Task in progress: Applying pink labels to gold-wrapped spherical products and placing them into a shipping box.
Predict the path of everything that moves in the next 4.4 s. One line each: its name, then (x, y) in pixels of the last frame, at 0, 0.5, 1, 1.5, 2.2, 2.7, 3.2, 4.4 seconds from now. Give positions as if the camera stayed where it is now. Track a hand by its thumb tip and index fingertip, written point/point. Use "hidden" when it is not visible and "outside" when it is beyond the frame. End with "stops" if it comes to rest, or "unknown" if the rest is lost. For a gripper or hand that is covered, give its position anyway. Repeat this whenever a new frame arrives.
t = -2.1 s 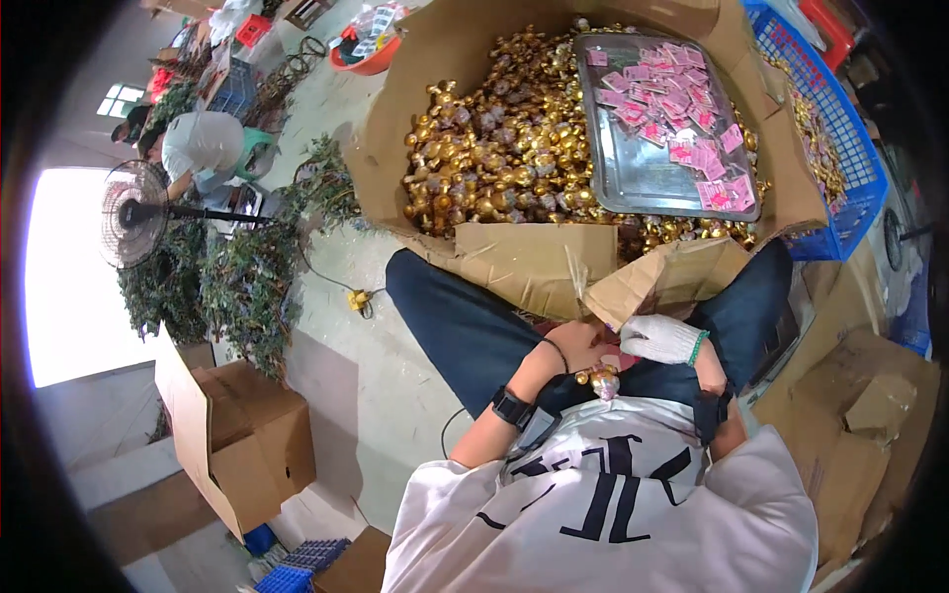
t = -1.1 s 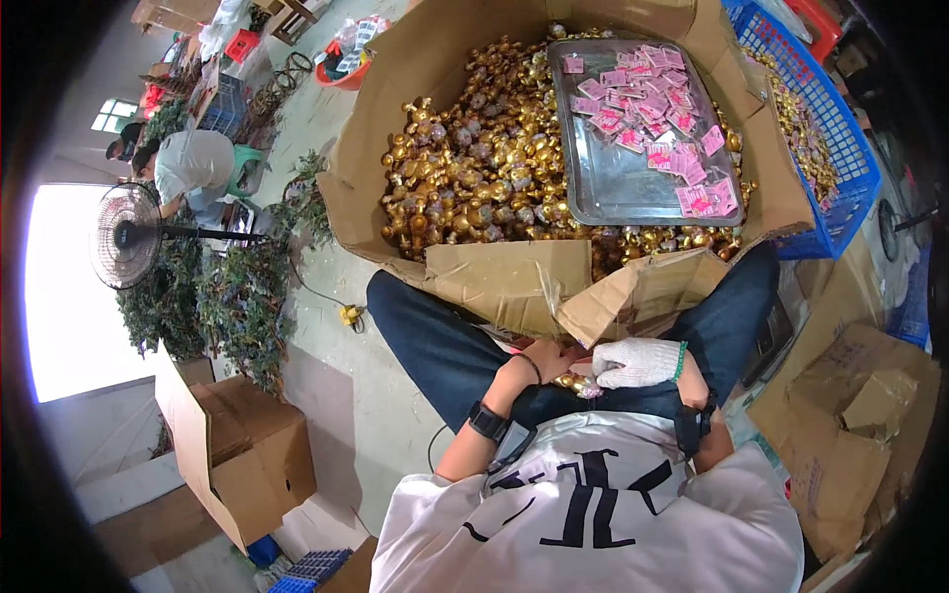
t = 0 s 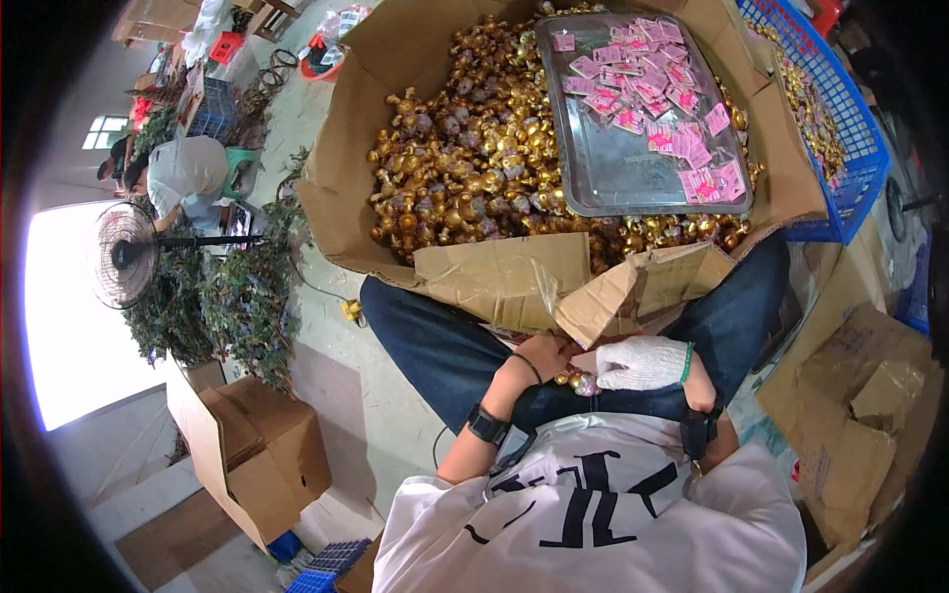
gold bear figurine: (580, 382) (578, 382) (575, 381) (570, 372) (570, 406) (568, 400) (568, 396) (574, 383)
left hand: (568, 356)/(568, 350) (571, 350)/(566, 350) (568, 357)/(570, 351) (566, 361)/(571, 346) (566, 386)/(554, 377) (560, 375)/(558, 385) (556, 368)/(558, 378) (562, 360)/(558, 371)
right hand: (602, 381)/(609, 372) (602, 394)/(606, 382) (589, 389)/(603, 373) (586, 386)/(594, 367) (595, 419)/(603, 411) (594, 408)/(602, 400) (598, 408)/(607, 399) (600, 388)/(609, 384)

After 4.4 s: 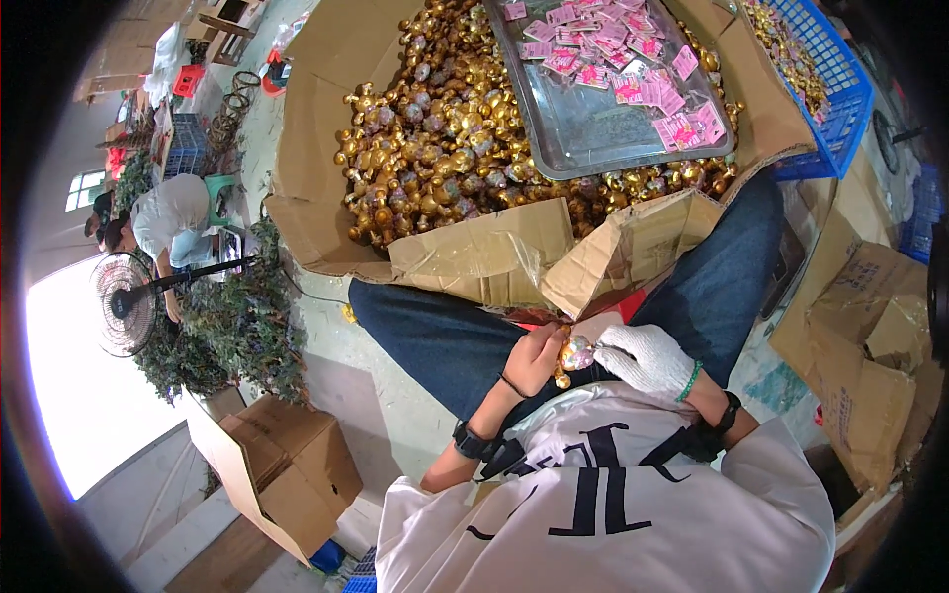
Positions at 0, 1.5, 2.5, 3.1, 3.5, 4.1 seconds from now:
left hand: (559, 332)/(558, 344) (551, 328)/(558, 330) (552, 326)/(557, 327) stops
right hand: (600, 357)/(610, 351) (600, 351)/(606, 343) (598, 352)/(607, 346) (600, 348)/(607, 342) (600, 341)/(605, 336) (599, 337)/(606, 331)

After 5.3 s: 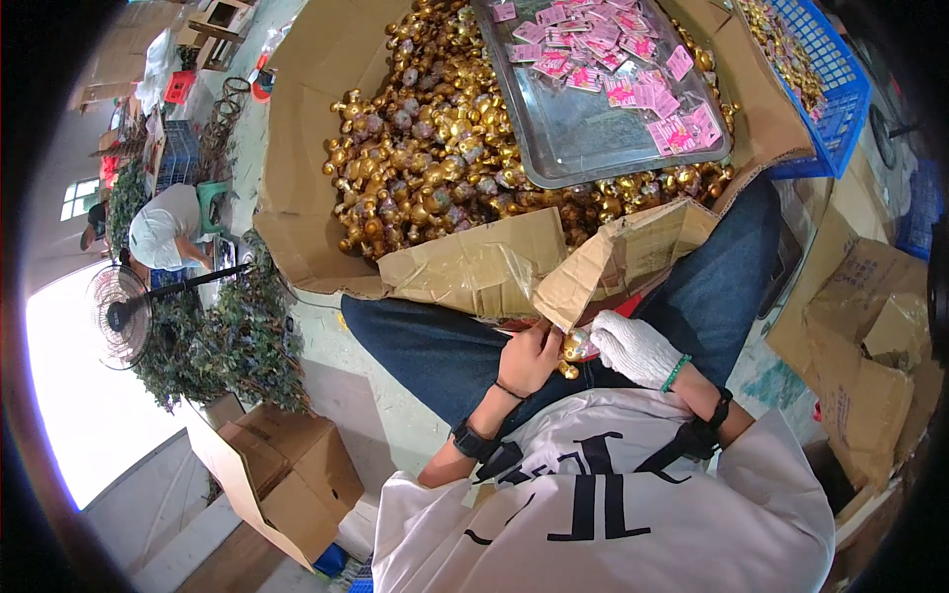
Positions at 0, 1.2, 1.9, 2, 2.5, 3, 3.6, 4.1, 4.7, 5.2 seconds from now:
gold bear figurine: (574, 345) (574, 350) (576, 347) (576, 347) (580, 348) (584, 354) (579, 353) (581, 440) (585, 439) (587, 435)
left hand: (559, 330)/(552, 330) (559, 334)/(554, 332) (557, 332)/(554, 330) (558, 330)/(555, 329) (560, 334)/(557, 336) (566, 341)/(556, 341) (556, 335)/(539, 342) (558, 420)/(547, 425) (564, 414)/(557, 417) (569, 413)/(560, 414)
right hand: (598, 334)/(600, 335) (596, 351)/(591, 342) (600, 349)/(600, 342) (599, 351)/(598, 342) (598, 338)/(598, 341) (602, 342)/(609, 348) (595, 342)/(605, 358) (613, 435)/(613, 427) (614, 441)/(621, 433) (609, 437)/(621, 433)

